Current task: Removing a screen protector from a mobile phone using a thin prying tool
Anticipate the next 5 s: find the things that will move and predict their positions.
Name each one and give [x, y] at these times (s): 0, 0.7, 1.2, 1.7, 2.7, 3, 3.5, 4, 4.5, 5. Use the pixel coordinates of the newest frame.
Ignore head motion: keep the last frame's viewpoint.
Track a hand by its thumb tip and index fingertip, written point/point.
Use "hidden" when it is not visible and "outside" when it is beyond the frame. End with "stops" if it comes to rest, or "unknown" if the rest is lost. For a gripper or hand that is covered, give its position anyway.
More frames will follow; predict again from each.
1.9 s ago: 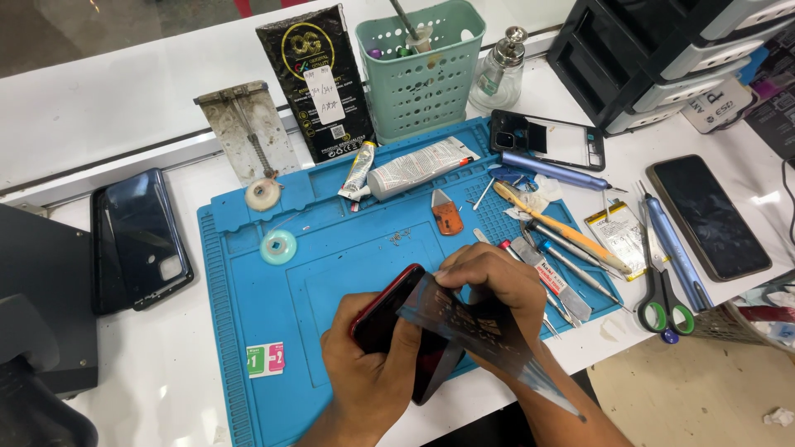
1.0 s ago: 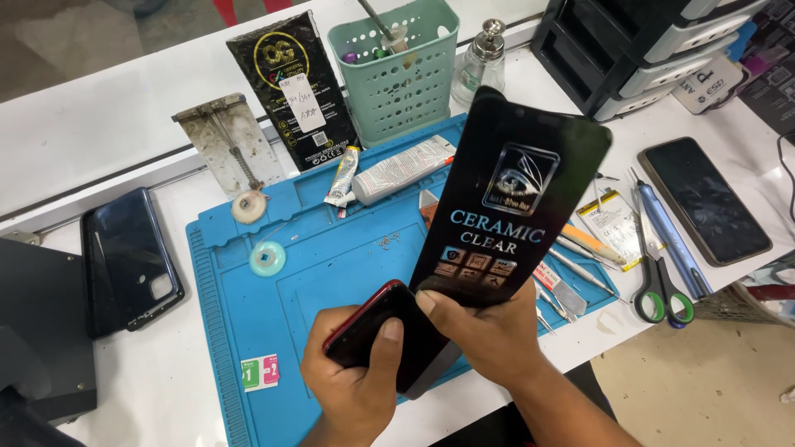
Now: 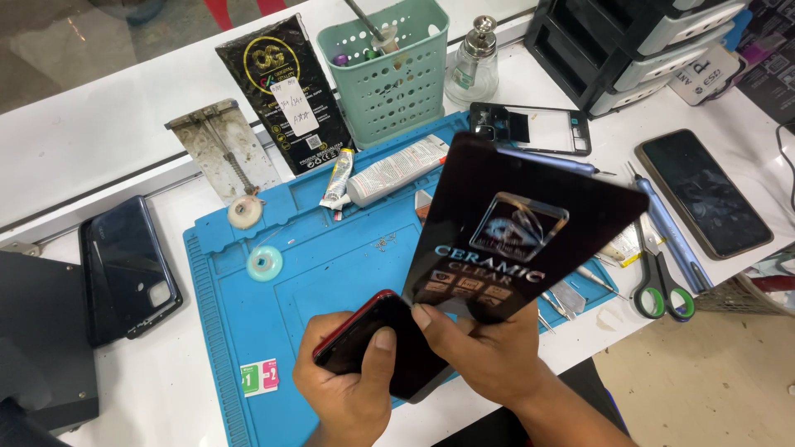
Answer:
red-edged smartphone: [388, 348] [356, 318] [351, 311] [347, 308] [347, 313] [346, 312] [353, 313] stops
black "Ceramic Clear" plastic sheet: [512, 236] [419, 356] [411, 351] [409, 344] [409, 353] [406, 353] [416, 343] [410, 348] [417, 346] [419, 351]
left hand: [383, 331]/[368, 323] [381, 327]/[349, 310] [371, 320]/[349, 309] [353, 321]/[343, 309] [365, 319]/[345, 307] [367, 309]/[345, 307] [370, 311]/[344, 302] [368, 312]/[344, 307] stops
right hand: [418, 304]/[419, 288] [413, 325]/[395, 283] [416, 302]/[390, 277] [405, 298]/[390, 277] [396, 295]/[392, 279] [401, 310]/[394, 280] [414, 308]/[405, 289] [407, 315]/[405, 291] [418, 310]/[409, 295] [415, 314]/[411, 296]

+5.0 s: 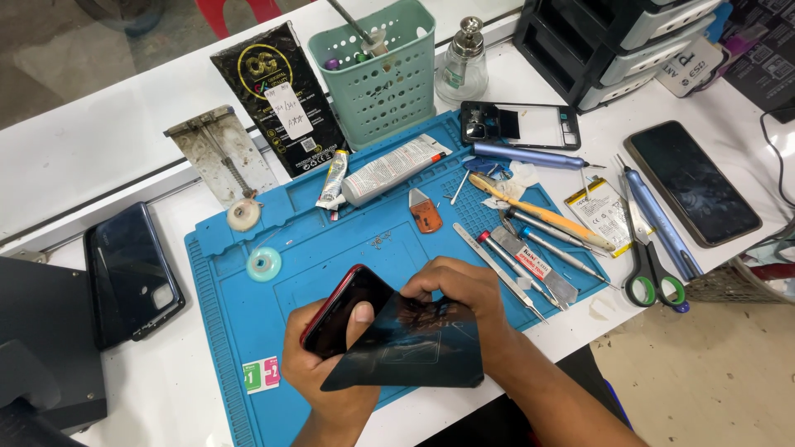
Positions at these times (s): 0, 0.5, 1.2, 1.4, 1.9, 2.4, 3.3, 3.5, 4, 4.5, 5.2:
red-edged smartphone: [353, 315] [355, 316] [367, 323] [368, 323] [356, 308] [353, 312] [359, 316] [358, 316] [357, 318] [362, 318] [361, 328]
black "Ceramic Clear" plastic sheet: [412, 345] [412, 342] [412, 311] [418, 311] [409, 322] [406, 334] [408, 342] [411, 339] [413, 329] [417, 316] [453, 274]
left hand: [362, 306]/[343, 306] [361, 308]/[344, 306] [359, 308]/[341, 301] [360, 306]/[342, 304] [357, 304]/[339, 297] [361, 300]/[341, 298] [363, 305]/[345, 303] [360, 304]/[343, 303] [357, 301]/[337, 301] [349, 295]/[334, 297] [335, 314]/[321, 309]
right hand: [408, 310]/[405, 293] [409, 315]/[407, 297] [403, 313]/[406, 298] [400, 319]/[406, 294] [402, 319]/[399, 283] [406, 314]/[400, 289] [408, 319]/[408, 298] [411, 310]/[411, 300] [414, 314]/[417, 302] [408, 320]/[416, 304] [431, 327]/[434, 329]

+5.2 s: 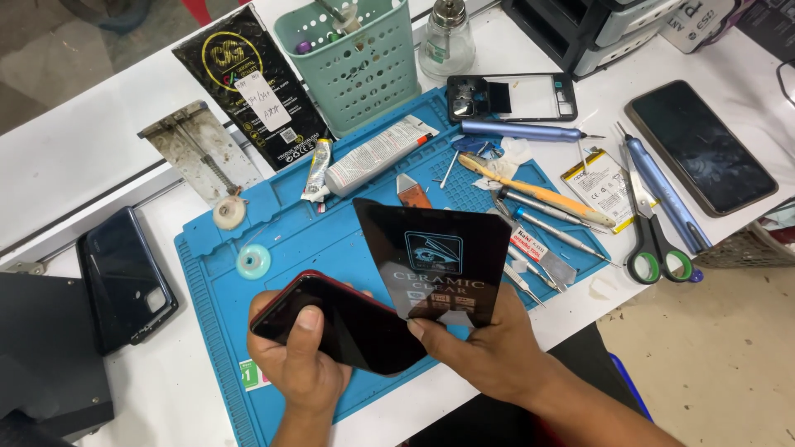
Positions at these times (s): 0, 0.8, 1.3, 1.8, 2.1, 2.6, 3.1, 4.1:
red-edged smartphone: [342, 324] [339, 306] stops
black "Ceramic Clear" plastic sheet: [435, 263] [393, 353] [397, 347] [392, 327] [384, 320] [396, 290] [387, 287] [389, 301]
left hand: [313, 313]/[300, 306] [326, 293]/[316, 304] [322, 290]/[311, 295] [314, 285]/[302, 287] [308, 282]/[301, 285] [306, 281]/[295, 283] [301, 280]/[288, 285] [302, 278]/[290, 278]
right hand: [413, 320]/[418, 321] [398, 304]/[401, 297] [405, 308]/[407, 304] [406, 310]/[411, 308] [411, 315]/[409, 306] [411, 302]/[411, 299] [408, 300]/[405, 297] [416, 303]/[409, 295]

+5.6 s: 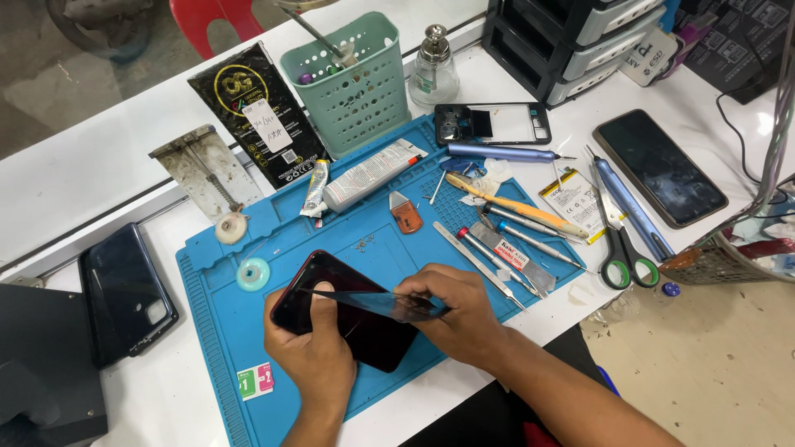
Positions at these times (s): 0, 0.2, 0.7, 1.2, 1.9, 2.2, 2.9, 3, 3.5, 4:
red-edged smartphone: [345, 312] [347, 312] [345, 314] [340, 315] [356, 320] [355, 321] [350, 326] [350, 327] [346, 325] [324, 306]
black "Ceramic Clear" plastic sheet: [383, 304] [384, 301] [375, 302] [372, 313] [362, 283] [406, 246] [435, 265] [436, 267] [423, 301] [344, 369]
left hand: [320, 293]/[309, 289] [322, 291]/[314, 290] [322, 291]/[313, 290] [324, 290]/[320, 299] [334, 296]/[326, 300] [336, 300]/[328, 301] [341, 314]/[331, 311] [342, 315]/[331, 310] [340, 312]/[333, 316] [348, 312]/[330, 312]
right hand: [395, 304]/[396, 291] [388, 306]/[392, 290] [380, 300]/[385, 286] [377, 304]/[383, 288] [358, 284]/[363, 276] [369, 278]/[372, 269] [366, 281]/[371, 286] [364, 283]/[370, 285] [357, 282]/[366, 278] [358, 314]/[357, 282]

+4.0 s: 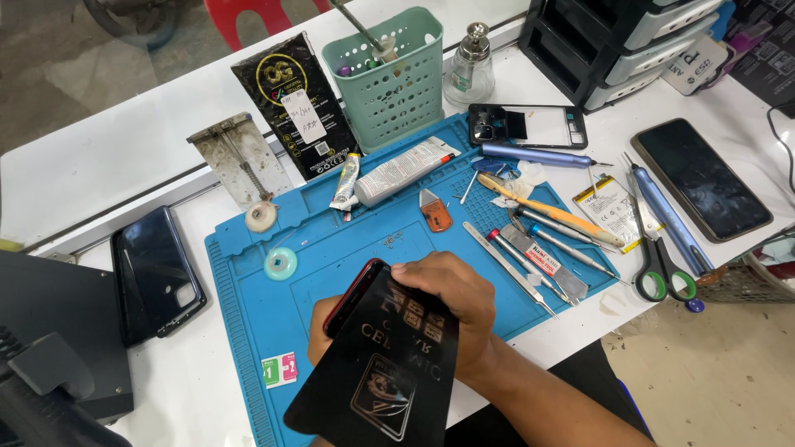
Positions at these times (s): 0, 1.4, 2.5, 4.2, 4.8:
red-edged smartphone: [358, 298] [381, 319] [380, 319] hidden [383, 317]
black "Ceramic Clear" plastic sheet: [385, 363] [431, 304] [444, 330] [402, 353] [423, 292]
right hand: [400, 308]/[399, 275] [392, 284]/[403, 270] [390, 309]/[414, 279] [403, 295]/[405, 273] [405, 282]/[410, 264]

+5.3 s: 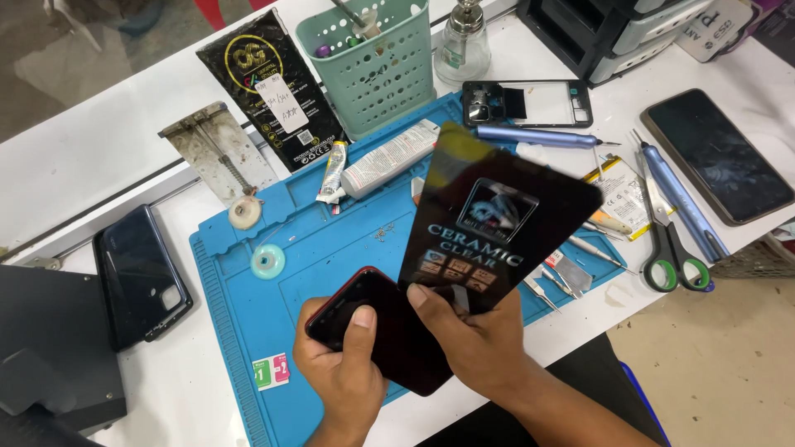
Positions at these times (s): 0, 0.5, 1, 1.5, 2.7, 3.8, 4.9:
red-edged smartphone: [380, 332] [388, 346] [383, 347] [377, 339] [356, 277] [375, 332] [381, 328]
black "Ceramic Clear" plastic sheet: [491, 223] [531, 220] [549, 256] [495, 349] [388, 347] [395, 312] [472, 245]
left hand: [362, 312]/[354, 322] [367, 328]/[357, 335] [368, 332]/[361, 334] [370, 326]/[361, 333] [368, 307]/[356, 317] [368, 300]/[360, 309] [372, 307]/[364, 307]
right hand: [416, 284]/[419, 290] [427, 308]/[434, 318] [425, 313]/[437, 332] [419, 314]/[426, 308] [379, 319]/[388, 277] [370, 298]/[372, 263] [389, 264]/[394, 265]

